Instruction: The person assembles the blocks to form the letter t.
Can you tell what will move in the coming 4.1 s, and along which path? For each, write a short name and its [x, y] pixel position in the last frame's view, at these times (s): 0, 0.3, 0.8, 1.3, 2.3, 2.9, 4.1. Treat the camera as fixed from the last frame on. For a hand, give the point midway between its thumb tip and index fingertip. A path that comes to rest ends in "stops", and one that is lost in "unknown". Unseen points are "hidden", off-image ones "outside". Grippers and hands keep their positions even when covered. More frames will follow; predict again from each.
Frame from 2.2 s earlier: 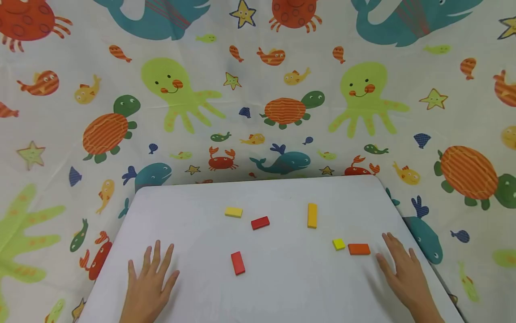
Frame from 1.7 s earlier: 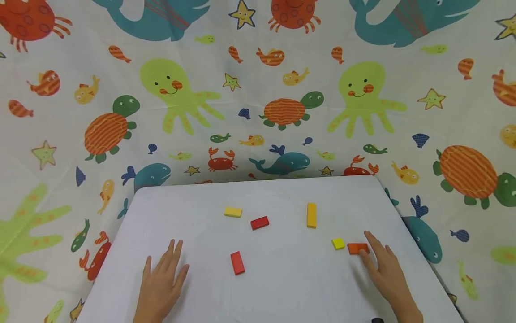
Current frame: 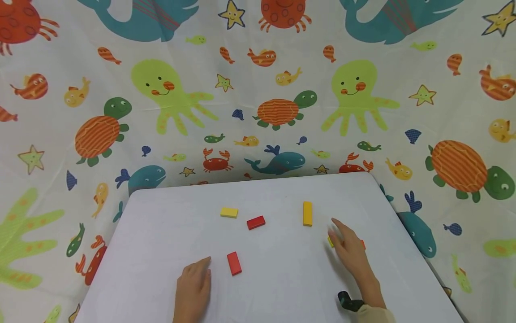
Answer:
left hand: [204, 266] [210, 264] [220, 263] [227, 265] stops
right hand: [327, 227] [324, 224] [321, 220] [319, 217] [313, 215] [307, 215] [302, 217]

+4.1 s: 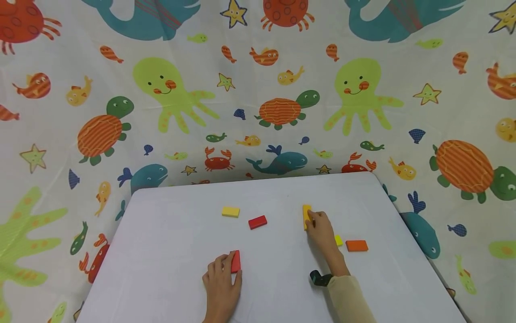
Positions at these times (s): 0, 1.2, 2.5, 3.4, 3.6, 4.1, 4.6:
light red rectangular block: [235, 262] [238, 257] [244, 253] [246, 251] [246, 250] [248, 247] [251, 245]
long golden yellow block: [307, 217] [299, 235] [294, 246] [290, 249] [290, 249] [289, 251] [287, 253]
left hand: [232, 264] [235, 259] [242, 253] [243, 251] [244, 250] [245, 248] [248, 245]
right hand: [304, 217] [296, 237] [290, 248] [287, 251] [286, 251] stops

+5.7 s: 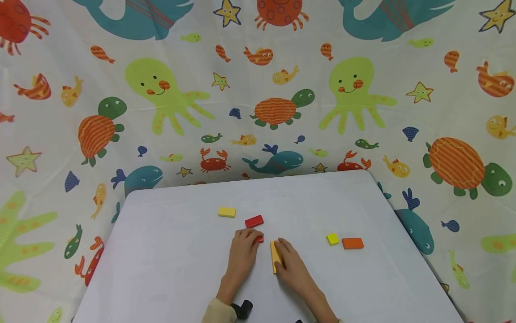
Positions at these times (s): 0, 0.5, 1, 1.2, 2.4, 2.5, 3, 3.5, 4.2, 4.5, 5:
long golden yellow block: [276, 257] [272, 259] [271, 258] [271, 258] [266, 255] stops
right hand: [270, 254] [266, 256] [265, 256] [264, 255] [260, 253] [260, 253] [264, 252] [279, 242] [301, 238] [312, 238] [322, 239]

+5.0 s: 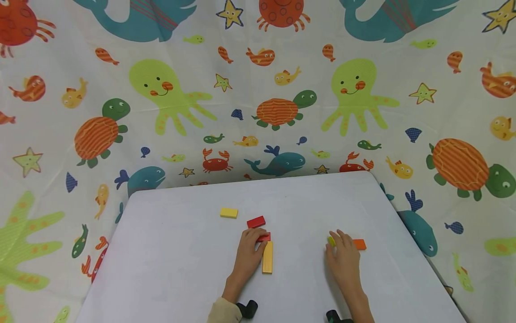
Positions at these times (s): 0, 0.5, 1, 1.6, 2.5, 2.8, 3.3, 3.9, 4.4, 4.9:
orange rectangular block: [358, 244] [358, 244] [358, 244] [354, 243] [348, 243] [344, 244] [341, 252] [336, 258] [331, 252] [317, 244]
right hand: [326, 241] [333, 244] [343, 245] [345, 246] [341, 244] [338, 245] [335, 253] [331, 260] [325, 252] [312, 245]

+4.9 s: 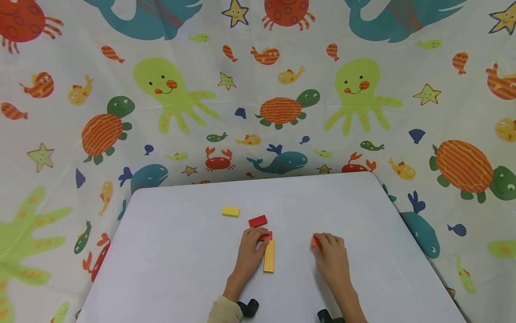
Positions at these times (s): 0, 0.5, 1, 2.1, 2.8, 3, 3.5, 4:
orange rectangular block: [318, 243] [305, 238] [298, 238] [283, 231] stops
left hand: [265, 237] [265, 238] [265, 238] [268, 234] [265, 247] [267, 248] stops
right hand: [314, 245] [301, 239] [290, 238] [276, 231] [271, 237] stops

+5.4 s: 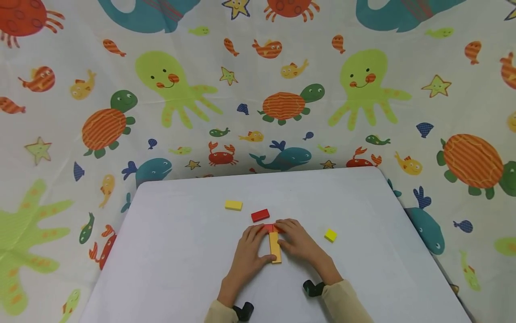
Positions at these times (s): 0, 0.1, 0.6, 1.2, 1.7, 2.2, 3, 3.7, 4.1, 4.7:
left hand: [268, 244] [267, 244] [268, 245] [268, 244] [267, 236] [252, 217] [258, 216] [263, 212] stops

